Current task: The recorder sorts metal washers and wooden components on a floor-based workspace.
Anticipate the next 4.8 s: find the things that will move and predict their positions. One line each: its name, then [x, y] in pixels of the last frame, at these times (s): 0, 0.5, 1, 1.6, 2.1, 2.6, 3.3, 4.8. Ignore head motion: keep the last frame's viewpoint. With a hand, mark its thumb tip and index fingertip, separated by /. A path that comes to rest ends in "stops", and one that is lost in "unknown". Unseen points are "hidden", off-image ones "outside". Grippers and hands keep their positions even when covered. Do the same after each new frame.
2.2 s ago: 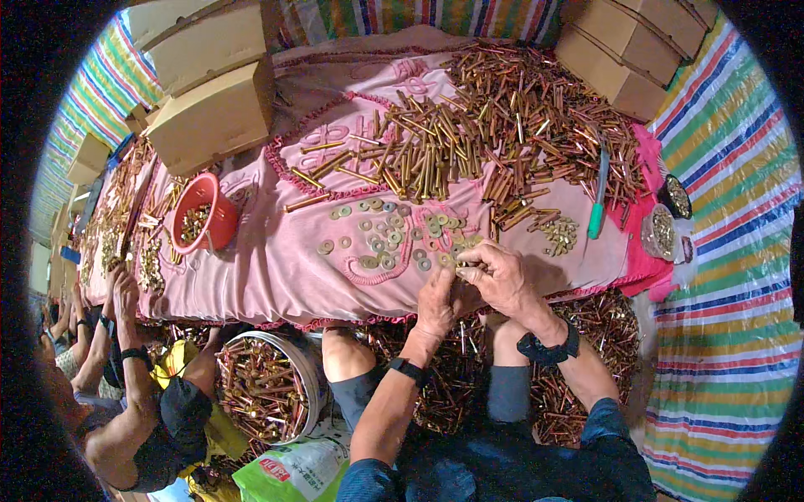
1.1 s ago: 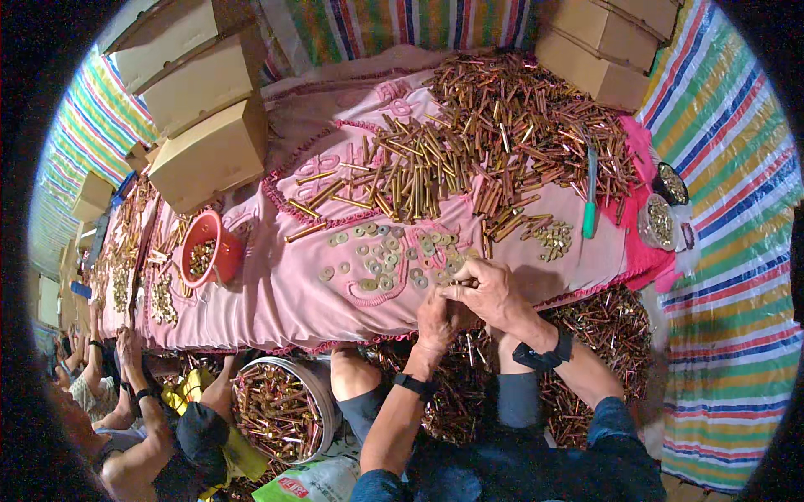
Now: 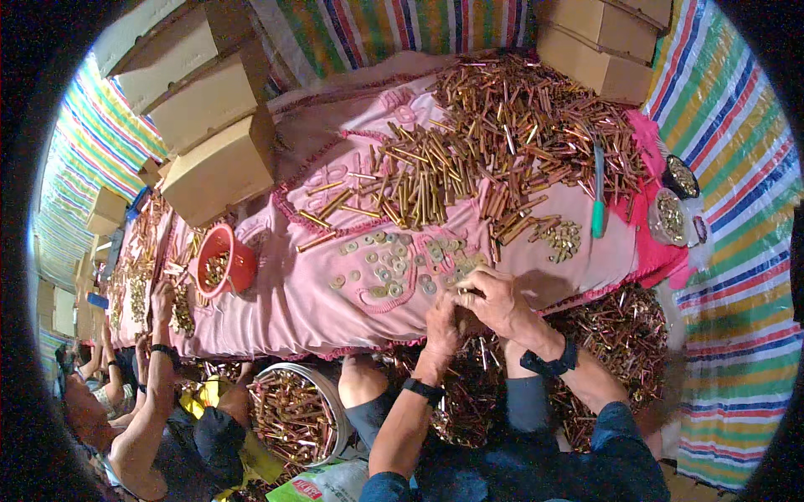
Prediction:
brass anchor bolt with nut: [461, 295] [466, 315] hidden hidden hidden hidden hidden hidden
brass sleeved bolt: hidden hidden hidden [379, 297] [395, 300] [414, 301] [423, 296] [421, 305]
flat metal washer: hidden hidden hidden hidden hidden [409, 290] [425, 286] [422, 295]
left hand: [462, 314]/[463, 289] [473, 325]/[474, 314] [406, 318]/[410, 314] [388, 295]/[396, 296] [405, 299]/[404, 300] [421, 299]/[417, 292] [433, 297]/[427, 283] [432, 299]/[430, 297]
right hand: [452, 297]/[472, 291] [471, 313]/[475, 307] [400, 222]/[412, 219] [410, 248]/[415, 248] [409, 243]/[408, 239] [412, 284]/[419, 293] [547, 238]/[542, 228] [532, 258]/[528, 251]

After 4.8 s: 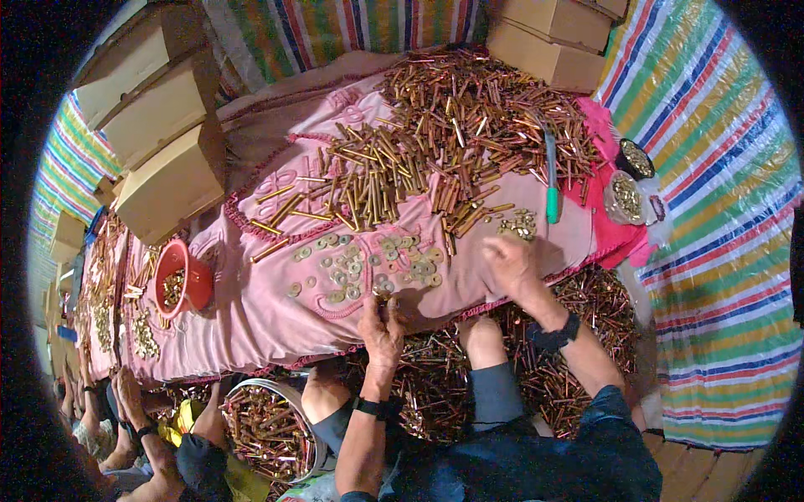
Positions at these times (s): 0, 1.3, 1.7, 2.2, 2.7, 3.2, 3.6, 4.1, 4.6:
brass sleeved bolt: [382, 305] [399, 295] [403, 290] [401, 293] [403, 293] [399, 298] [404, 295] stops
flat metal washer: [382, 295] [399, 287] [403, 283] [401, 286] hidden hidden hidden hidden hidden
small hex nut: hidden [447, 258] [400, 278] stops
left hand: [392, 298]/[390, 296] [404, 300]/[403, 292] [404, 306]/[401, 287] [404, 307]/[405, 288] [405, 308]/[406, 289] [401, 309]/[403, 295] [404, 311]/[407, 292] [408, 311]/[407, 288] [411, 310]/[409, 294]
right hand: [490, 248]/[486, 242] [447, 267]/[446, 260] [405, 283]/[400, 274] [400, 285]/[396, 277] [402, 288]/[399, 275] [397, 292]/[407, 284] [402, 290]/[406, 282] stops

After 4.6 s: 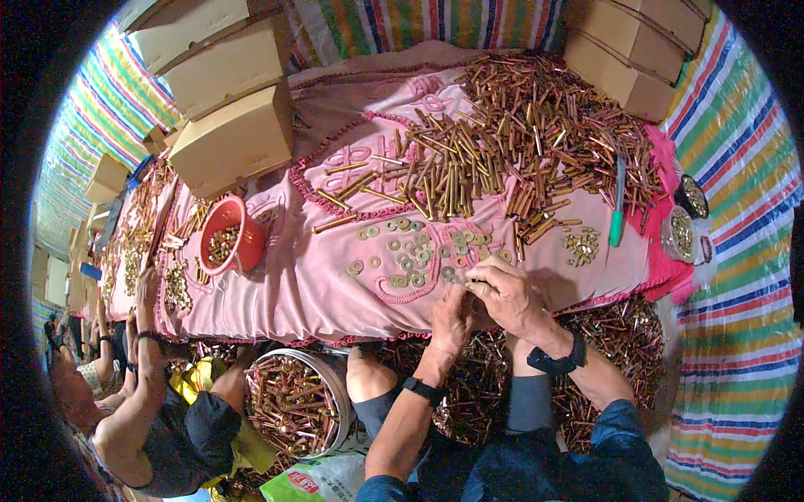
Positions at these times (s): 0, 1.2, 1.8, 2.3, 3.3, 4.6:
brass sleeved bolt: [466, 289] [462, 298] [461, 295] [463, 309] hidden hidden
large bunch of brass bolts: [447, 190] [447, 190] [447, 190] [447, 190] [446, 167] [471, 233]
left hand: [466, 307]/[468, 292] [464, 308]/[466, 293] [462, 305]/[466, 291] [470, 309]/[470, 300] [447, 290]/[438, 277] [441, 296]/[437, 292]
right hand: [471, 284]/[472, 274] [463, 289]/[468, 278] [467, 289]/[476, 279] [467, 310]/[488, 296] [415, 199]/[453, 154] [449, 156]/[477, 123]

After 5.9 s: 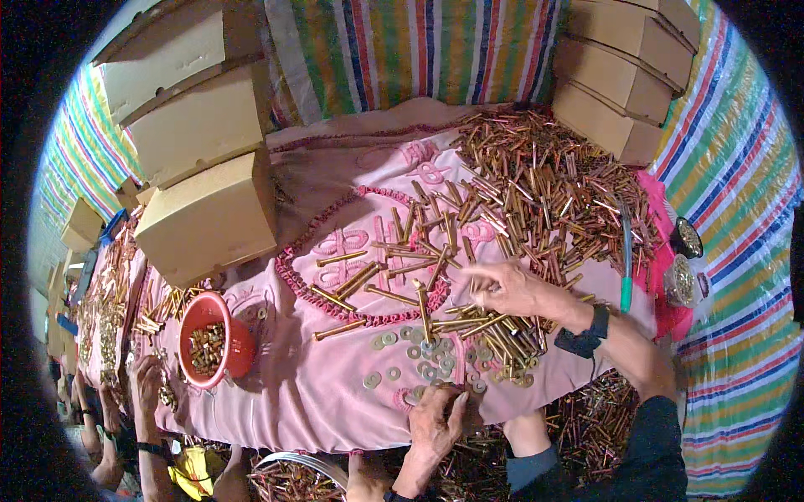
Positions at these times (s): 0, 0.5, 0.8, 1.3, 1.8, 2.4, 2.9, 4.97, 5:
few brass bolts: [417, 259] [418, 271] [436, 364] [444, 353] stops
left hand: [464, 396]/[460, 391] [469, 394]/[464, 391] [463, 394]/[457, 389] [383, 354]/[362, 320] [359, 337]/[356, 320] [343, 295]/[333, 282] [364, 301]/[341, 283] [425, 211]/[407, 208] [429, 210]/[411, 206]
right hand: [473, 303]/[462, 275] [420, 299]/[415, 284] [453, 351]/[446, 343] [512, 366]/[505, 360] [557, 372]/[554, 369] [550, 367]/[549, 361] [549, 366]/[551, 362] [545, 378]/[544, 369] [544, 377]/[544, 368]

